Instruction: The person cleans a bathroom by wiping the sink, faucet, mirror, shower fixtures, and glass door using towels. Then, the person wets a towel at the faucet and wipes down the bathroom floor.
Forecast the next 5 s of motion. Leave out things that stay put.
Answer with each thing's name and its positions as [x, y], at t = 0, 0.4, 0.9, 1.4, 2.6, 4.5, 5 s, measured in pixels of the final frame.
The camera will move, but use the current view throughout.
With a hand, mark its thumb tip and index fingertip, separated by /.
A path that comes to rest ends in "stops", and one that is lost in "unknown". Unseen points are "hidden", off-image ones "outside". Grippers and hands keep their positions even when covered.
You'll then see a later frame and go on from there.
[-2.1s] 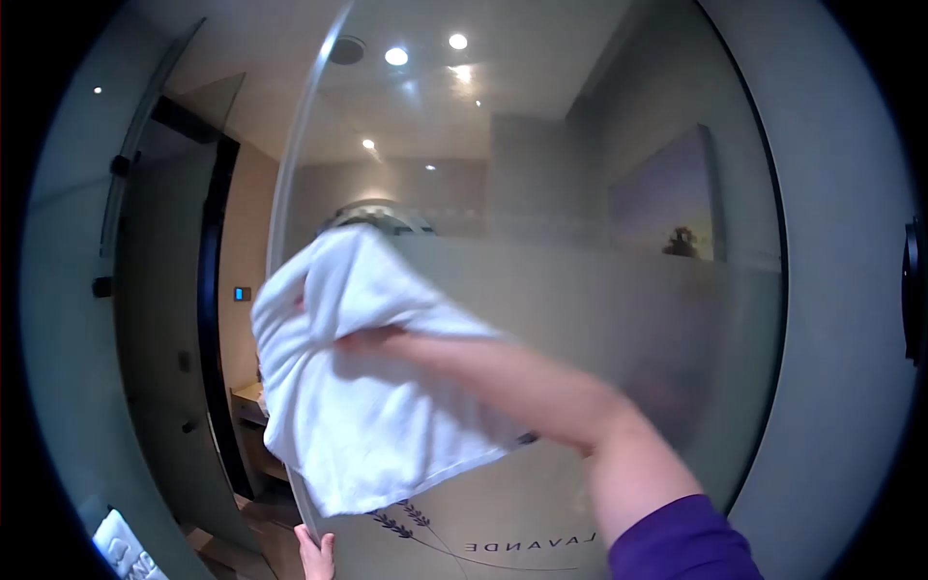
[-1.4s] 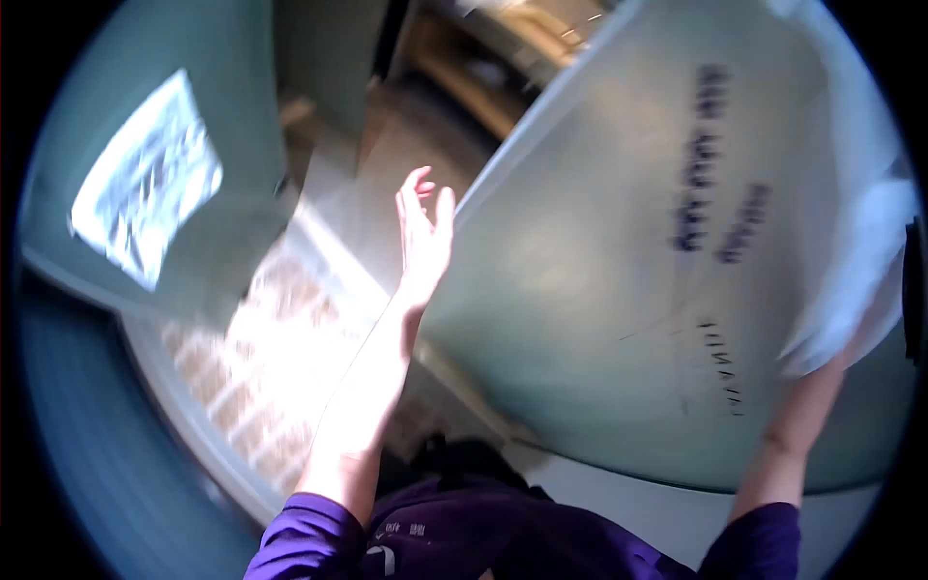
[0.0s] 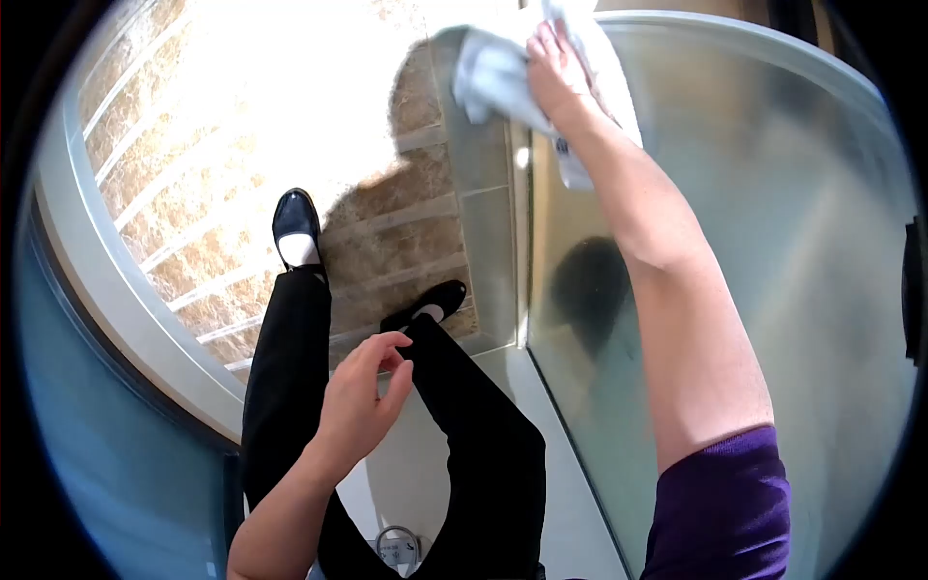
small white towel: [544, 84] [557, 396] [598, 158] [568, 204] [624, 57] [584, 187] [556, 183]
left hand: [408, 371]/[405, 349] [408, 394]/[412, 374] [401, 367]/[397, 351] [388, 383]/[386, 363] [308, 437]/[307, 419] [819, 260]/[820, 269] [807, 285]/[803, 293]
right hand: [533, 91]/[531, 70] [535, 378]/[535, 361] [570, 175]/[568, 143] [560, 209]/[549, 190] [600, 56]/[598, 36] [577, 224]/[572, 234] [566, 176]/[542, 180]

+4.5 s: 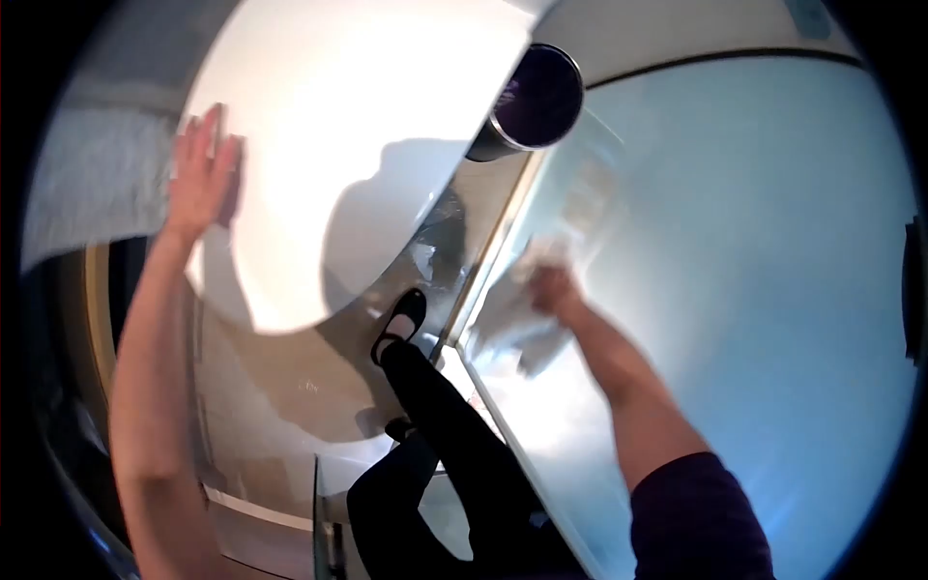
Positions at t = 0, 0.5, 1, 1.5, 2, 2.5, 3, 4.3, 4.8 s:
small white towel: [525, 304] [492, 250] [596, 168] [499, 421] outside [696, 528] outside hidden hidden
left hand: [226, 145]/[210, 113] [251, 83]/[249, 50] [254, 75]/[253, 42] [218, 133]/[210, 90] [172, 455]/[175, 456] [156, 486]/[162, 481] [232, 521]/[242, 506] unknown
right hand: [540, 290]/[537, 271] [493, 263]/[499, 257] [596, 171]/[595, 155] [504, 416]/[505, 404] outside [679, 575]/[694, 541] outside unknown

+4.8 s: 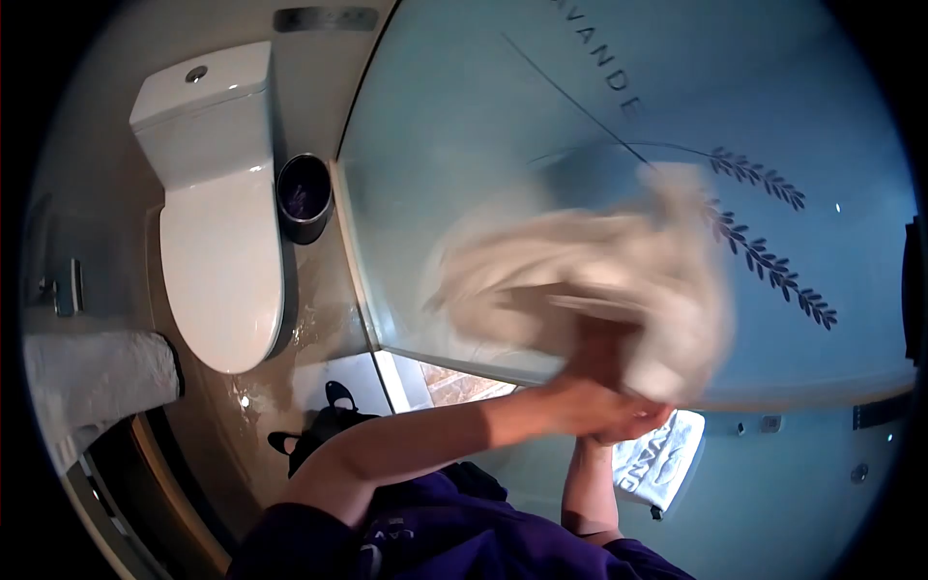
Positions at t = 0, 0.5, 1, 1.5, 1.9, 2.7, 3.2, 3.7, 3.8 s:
small white towel: [602, 283] [412, 245] [591, 236] [430, 302] [318, 433] [74, 463] hidden hidden hidden
left hand: [644, 387]/[661, 344] [446, 272]/[435, 266] [677, 374]/[696, 305] [449, 326]/[458, 328] [298, 457]/[332, 430] unknown
right hand: [671, 409]/[689, 369] [674, 391]/[703, 365] [670, 400]/[695, 362] [674, 396]/[694, 358] [387, 459]/[400, 400] unknown

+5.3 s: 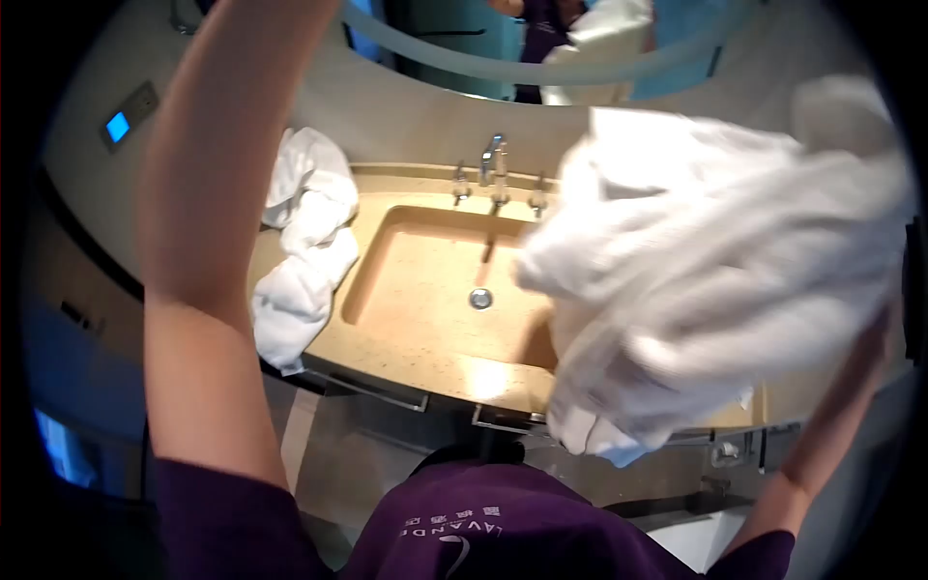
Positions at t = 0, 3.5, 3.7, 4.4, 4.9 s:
large white bath towel: [696, 275] [742, 335] stops
large white bath towel: [304, 246] [411, 83] [464, 157] [467, 287] [491, 290]
left hand: outside outside [299, 87]/[314, 85] [429, 170]/[431, 165] [458, 178]/[460, 172]

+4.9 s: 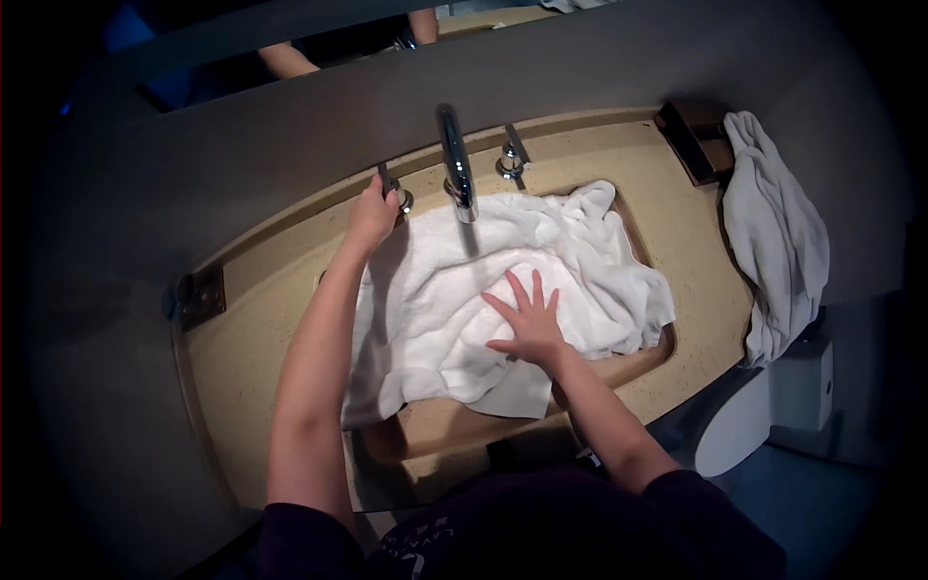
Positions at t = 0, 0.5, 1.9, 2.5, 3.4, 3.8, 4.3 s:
large white bath towel: [500, 297] [499, 298] [500, 307] [497, 312] [507, 317] [511, 324] [699, 536]
left hand: [391, 192]/[385, 179] [379, 196]/[378, 170] [383, 194]/[377, 168] [385, 195]/[375, 170] [416, 187]/[401, 196] [441, 289]/[429, 270] [676, 573]/[724, 524]
right hand: [496, 342]/[491, 293] [490, 340]/[486, 294] [473, 361]/[463, 341] [542, 348]/[536, 334] [545, 376]/[540, 358] [552, 412]/[552, 391] [639, 564]/[734, 492]

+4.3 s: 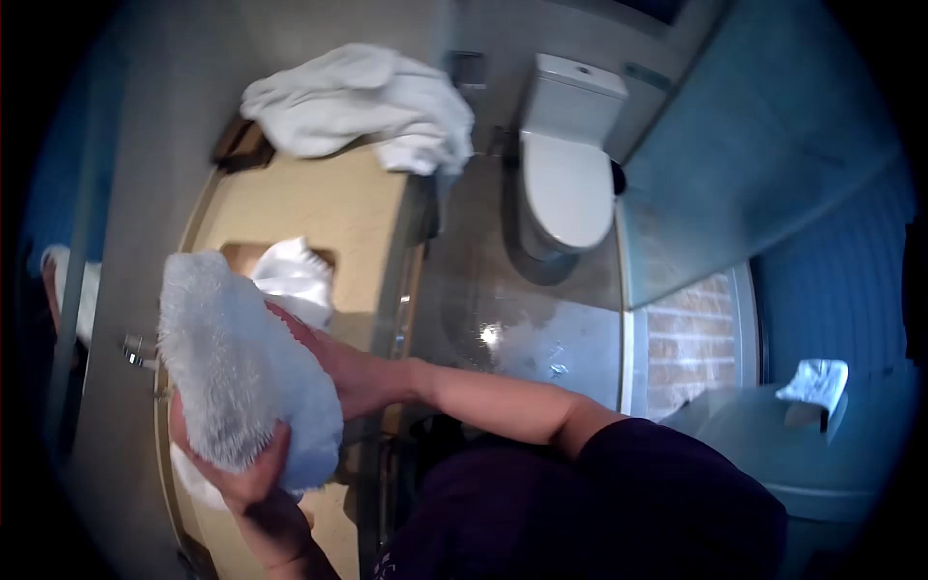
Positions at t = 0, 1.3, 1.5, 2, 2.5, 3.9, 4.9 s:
large white bath towel: [254, 370] [636, 300] [625, 313] [619, 261] [599, 211] [591, 265] [592, 371]
round black trash bin: [618, 178] [618, 178] [605, 180] [631, 164] [625, 172] [627, 188] hidden
left hand: [267, 416]/[184, 356] [615, 190]/[608, 199] [597, 194]/[594, 198] [629, 150]/[629, 157] [636, 151]/[638, 156] [630, 164]/[635, 165] [598, 198]/[596, 193]
right hand: [316, 433]/[272, 302] [642, 321]/[640, 324] [634, 328]/[633, 333] [615, 259]/[617, 259] [600, 211]/[602, 198] [590, 285]/[585, 280] [626, 447]/[626, 442]

